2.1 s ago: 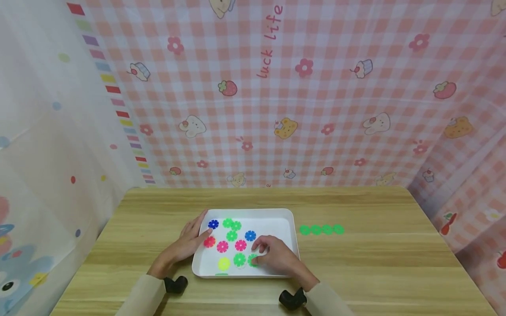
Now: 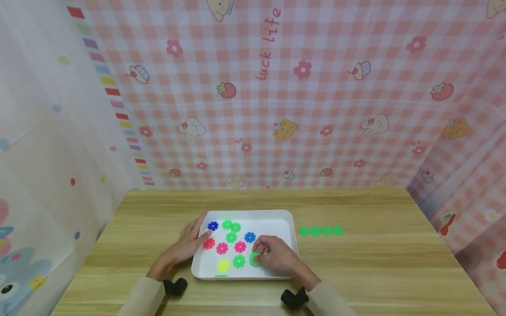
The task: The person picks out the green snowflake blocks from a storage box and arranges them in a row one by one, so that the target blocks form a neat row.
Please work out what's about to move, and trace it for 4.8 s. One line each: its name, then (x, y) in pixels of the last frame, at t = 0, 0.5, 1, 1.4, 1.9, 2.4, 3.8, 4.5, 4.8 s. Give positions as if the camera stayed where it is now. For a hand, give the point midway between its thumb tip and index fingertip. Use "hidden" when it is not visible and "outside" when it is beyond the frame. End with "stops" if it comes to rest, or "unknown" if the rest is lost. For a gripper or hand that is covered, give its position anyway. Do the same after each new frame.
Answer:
green snowflake block: (255, 259) (267, 243) (298, 231) (323, 228) (350, 231) stops
right hand: (253, 251) (266, 237) (294, 226) (319, 221) (344, 223) (345, 223) (345, 223) (311, 212) (286, 213)

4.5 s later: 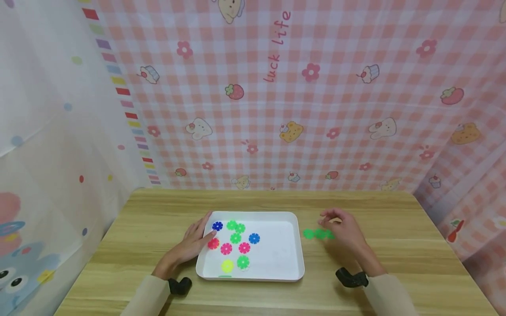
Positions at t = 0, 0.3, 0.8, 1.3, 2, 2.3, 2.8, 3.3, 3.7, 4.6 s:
green snowflake block: (243, 262) (243, 262) (243, 262) (243, 262) (243, 262) (243, 262) (245, 259) (247, 256) (252, 248) (298, 218)
right hand: (316, 215) (291, 215) (254, 230) (241, 249) (242, 256) (243, 256) (245, 253) (246, 250) (251, 241) (297, 214)

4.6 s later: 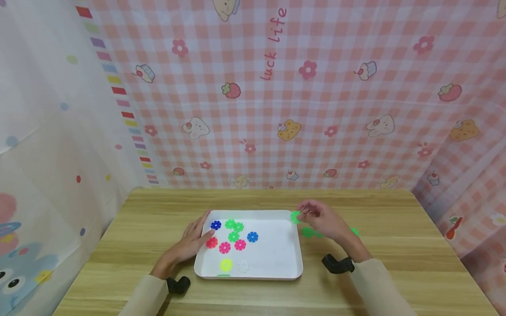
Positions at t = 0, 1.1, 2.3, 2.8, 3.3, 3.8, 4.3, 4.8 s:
green snowflake block: (296, 217) (365, 228) (364, 232) stops
right hand: (295, 212) (361, 221) (360, 225) (360, 224) (345, 214) (298, 206) (260, 216) (241, 225)

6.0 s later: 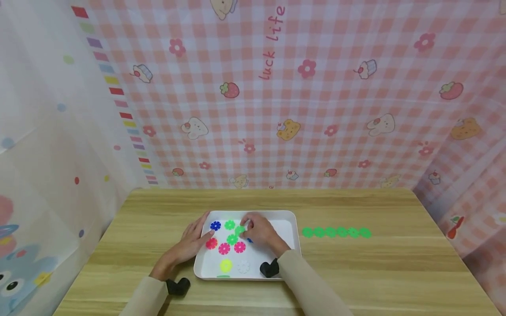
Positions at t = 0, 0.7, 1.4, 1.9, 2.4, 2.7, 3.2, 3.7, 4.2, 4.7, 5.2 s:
green snowflake block: (240, 231) (243, 234) (268, 223) (308, 217) (347, 219) (367, 225) (377, 231) stops
right hand: (240, 227) (243, 229) (268, 217) (306, 212) (343, 212) (362, 217) (373, 224) (373, 225) (373, 225) (374, 224) (355, 212)

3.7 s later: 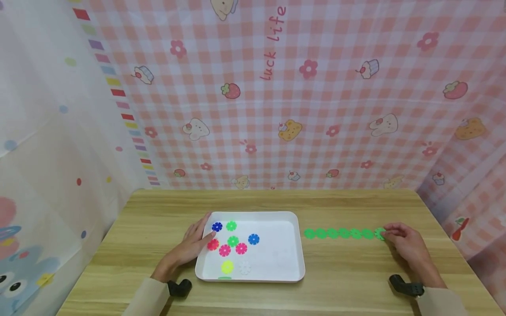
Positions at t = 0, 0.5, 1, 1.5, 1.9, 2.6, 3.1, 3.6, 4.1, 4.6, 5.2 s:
right hand: (376, 227) (376, 226) (377, 225) (358, 213) (321, 199) (261, 210) (237, 232) (232, 236) (232, 238) (235, 236) (239, 230)

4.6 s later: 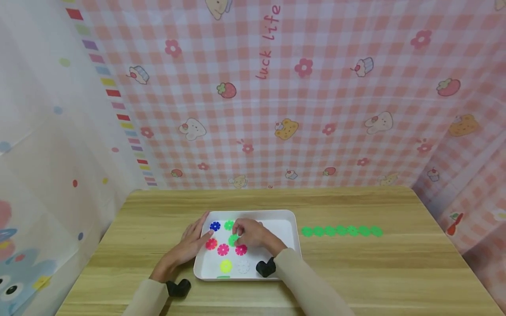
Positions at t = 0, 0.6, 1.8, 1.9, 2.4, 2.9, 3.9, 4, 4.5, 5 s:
green snowflake block: (233, 240) (237, 236) (289, 214) (296, 213) (337, 214) (376, 222) (389, 230) stops
right hand: (233, 236) (237, 230) (288, 208) (296, 208) (335, 209) (371, 216) (386, 224) stops

